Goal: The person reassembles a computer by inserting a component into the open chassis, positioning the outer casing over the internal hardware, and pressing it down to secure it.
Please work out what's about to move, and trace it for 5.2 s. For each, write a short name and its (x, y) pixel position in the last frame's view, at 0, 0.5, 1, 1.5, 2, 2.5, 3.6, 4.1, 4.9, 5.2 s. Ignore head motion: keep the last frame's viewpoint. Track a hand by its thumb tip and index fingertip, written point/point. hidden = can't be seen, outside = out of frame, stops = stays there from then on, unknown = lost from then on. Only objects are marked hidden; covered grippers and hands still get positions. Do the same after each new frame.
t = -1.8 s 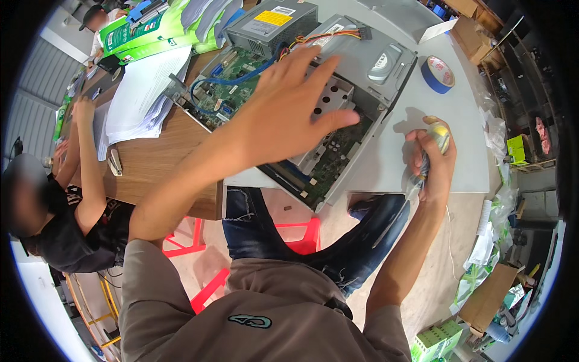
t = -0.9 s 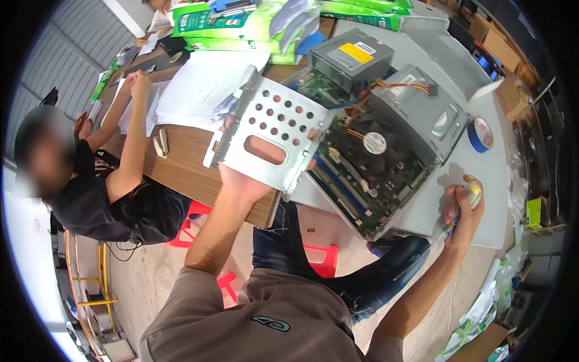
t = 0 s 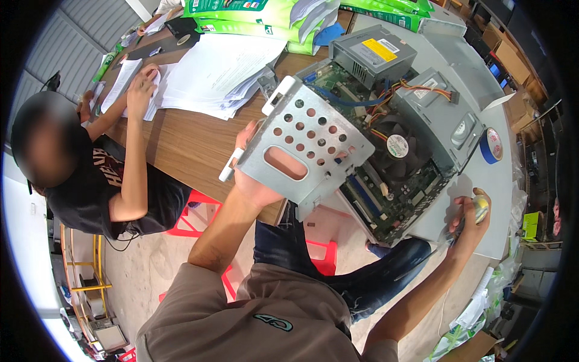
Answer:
perforated metal drive bracket: (302, 145) (268, 127) (244, 137) (319, 82) (390, 147) (393, 146) hidden (399, 130) (433, 175) (440, 180)
yellow-handled screwdriver: (464, 224) (404, 269) (397, 258) (448, 269) (446, 260) (442, 261) (441, 262) (442, 261) stops
open desktop computer chassis: (385, 134) (385, 134) (375, 126) (397, 145) (400, 142) (398, 141) (399, 144) (397, 142) (398, 139) (402, 139)
left hand: (245, 119)/(302, 108) (214, 122)/(263, 94) (229, 153)/(212, 112) (311, 117)/(309, 27) (367, 167)/(418, 140) (372, 162)/(417, 146) unknown
right hand: (469, 198)/(475, 189) (375, 259)/(427, 240) (383, 235)/(410, 229) (444, 252)/(465, 244) (453, 240)/(471, 230) (453, 239)/(468, 231) (455, 237)/(467, 234) (452, 240)/(464, 236) (448, 237)/(461, 231) (447, 239)/(461, 232)

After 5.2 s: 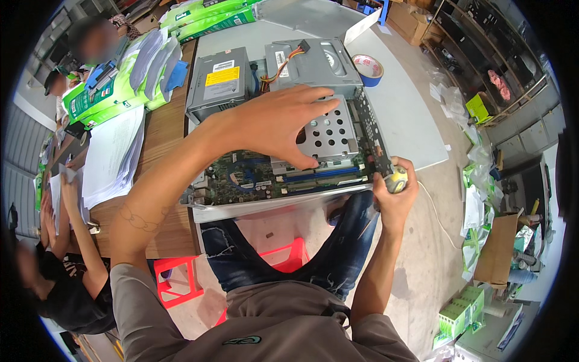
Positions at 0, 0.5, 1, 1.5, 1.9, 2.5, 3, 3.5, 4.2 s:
yellow-handled screwdriver: (385, 195) (384, 196) (385, 200) (385, 206) (382, 209) (380, 207) (393, 198) (401, 136) (389, 112)
open desktop computer chassis: (282, 119) (280, 121) (281, 125) (284, 136) (286, 144) (284, 152) (283, 136) (265, 128) (281, 140)
left hand: (308, 160)/(337, 101) (308, 159)/(337, 101) (303, 155)/(340, 105) (287, 159)/(281, 98) (218, 161)/(226, 146) (229, 166)/(230, 166) (240, 186)/(233, 180) (291, 235)/(279, 214) (259, 110)/(251, 94)
right hand: (375, 177)/(386, 162) (375, 178)/(387, 164) (378, 177)/(389, 164) (378, 174)/(391, 163) (376, 170)/(390, 159) (379, 169)/(392, 161) (384, 162)/(396, 153) (373, 119)/(380, 105) (381, 119)/(386, 87)

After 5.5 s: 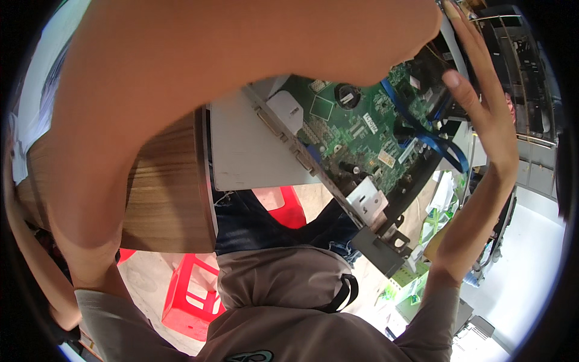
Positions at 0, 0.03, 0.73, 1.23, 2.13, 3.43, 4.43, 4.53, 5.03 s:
perforated metal drive bracket: (455, 36) (455, 39) (475, 32) (469, 43) (548, 187) (452, 173) (464, 138) (483, 144) (515, 177)
left hand: (391, 54)/(407, 40) (390, 54)/(406, 41) (380, 52)/(403, 48) (379, 52)/(403, 47) (380, 31)/(417, 20) (502, 157)/(513, 81) (551, 213)/(482, 15) unknown
right hand: (451, 69)/(457, 22) (451, 68)/(456, 21) (489, 65)/(486, 17) (459, 67)/(461, 18) unknown

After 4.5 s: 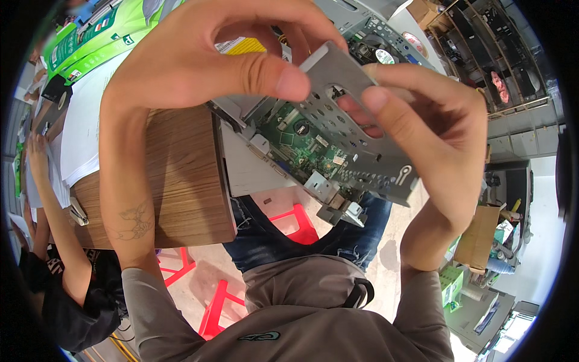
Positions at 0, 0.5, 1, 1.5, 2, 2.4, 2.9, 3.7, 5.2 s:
perforated metal drive bracket: (357, 125) (356, 131) (371, 148) (398, 158) (374, 140) (354, 150) (342, 113) (339, 132) (334, 149)
left hand: (317, 121)/(325, 54) (327, 65)/(331, 30) (355, 74)/(372, 42) (404, 71)/(408, 66) (328, 157)/(361, 67) (325, 148)/(352, 53) (337, 104)/(355, 29) (333, 101)/(346, 49) (344, 88)/(331, 66)
right hand: (368, 100)/(358, 81) (398, 76)/(376, 65) (396, 130)/(408, 56) (426, 140)/(429, 70) (421, 111)/(402, 68) (405, 95)/(395, 85) (419, 94)/(390, 77) (401, 139)/(409, 61) (380, 142)/(383, 100)

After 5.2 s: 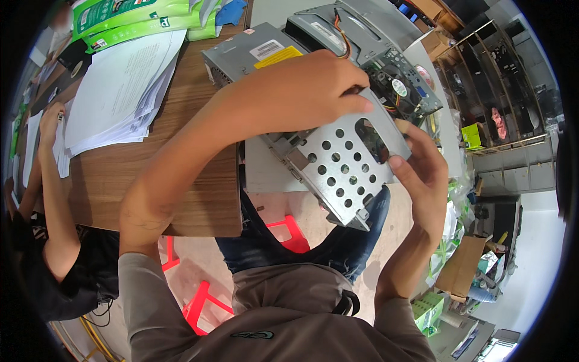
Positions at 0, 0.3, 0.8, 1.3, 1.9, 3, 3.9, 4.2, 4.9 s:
perforated metal drive bracket: (348, 161) (342, 164) (349, 165) (351, 156) (357, 160) (349, 160) (396, 140) (388, 169) (407, 90)
left hand: (366, 110)/(355, 89) (359, 116)/(363, 91) (317, 167)/(364, 112) (291, 161)/(372, 112) (293, 171)/(378, 118) (348, 95)/(346, 87) (371, 76)/(368, 76) (389, 106)/(377, 113) (419, 165)/(416, 112)
right hand: (388, 160)/(394, 125) (385, 153)/(383, 124) (382, 152)/(383, 125) (402, 127)/(392, 106) (405, 131)/(395, 108) (391, 145)/(392, 122) (420, 121)/(405, 99) (409, 98)/(384, 75) (456, 91)/(428, 73)

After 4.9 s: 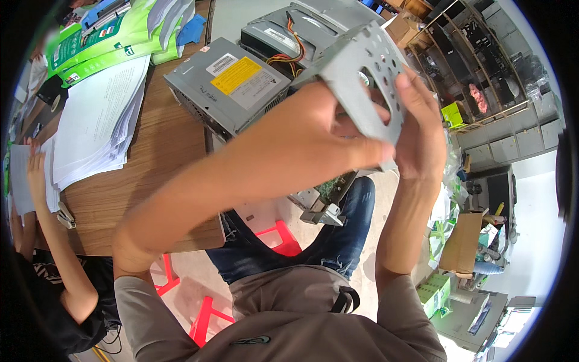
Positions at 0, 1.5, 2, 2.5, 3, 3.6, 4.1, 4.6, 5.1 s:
perforated metal drive bracket: (362, 81) (305, 148) (315, 153) (333, 119) (316, 137) (371, 69) (358, 74) (336, 104) (349, 122)
left hand: (380, 154)/(374, 101) (310, 85)/(303, 81) (306, 111)/(306, 98) (316, 67)/(317, 68) (317, 89)/(318, 79) outside/(289, 6) (311, 37)/(313, 38) (310, 47)/(325, 51) (283, 38)/(293, 35)
right hand: (415, 72)/(387, 60) (349, 126)/(338, 116) (345, 132)/(345, 125) (374, 104)/(354, 98) (360, 115)/(346, 106) (410, 105)/(390, 85) (387, 117)/(374, 76) (412, 75)/(389, 52) (358, 96)/(351, 84)

